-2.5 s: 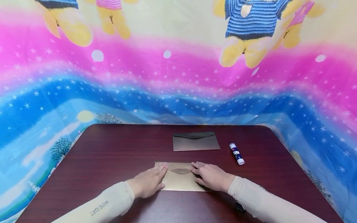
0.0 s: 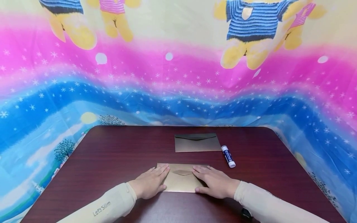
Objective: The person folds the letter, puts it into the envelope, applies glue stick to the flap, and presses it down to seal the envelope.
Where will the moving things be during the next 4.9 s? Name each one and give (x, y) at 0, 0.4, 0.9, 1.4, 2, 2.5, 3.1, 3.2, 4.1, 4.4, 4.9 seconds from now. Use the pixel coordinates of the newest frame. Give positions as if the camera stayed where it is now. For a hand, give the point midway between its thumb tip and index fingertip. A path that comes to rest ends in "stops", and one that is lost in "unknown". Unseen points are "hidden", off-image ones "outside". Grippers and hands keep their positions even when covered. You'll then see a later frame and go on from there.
gold paper envelope: (184, 178) (184, 178) (184, 178) (184, 178) (184, 178) (183, 178) (181, 178) (179, 177) (160, 170) (153, 168) (148, 164)
right hand: (195, 181) (201, 181) (204, 181) (203, 179) (201, 182) (201, 195) (199, 197) (197, 197) (175, 188) (168, 184) (162, 180)

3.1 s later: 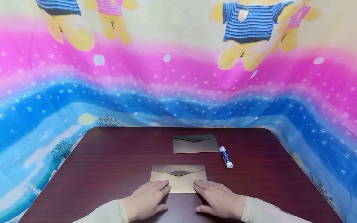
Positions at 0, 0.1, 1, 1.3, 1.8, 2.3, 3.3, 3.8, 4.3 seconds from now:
gold paper envelope: (179, 179) (177, 178) (157, 171) (151, 169) (146, 165) (144, 158) (148, 146) stops
left hand: (170, 198) (169, 197) (151, 189) (145, 185) (141, 180) (138, 173) (142, 160) stops
right hand: (196, 198) (194, 197) (172, 189) (166, 185) (160, 181) (156, 173) (157, 158) stops

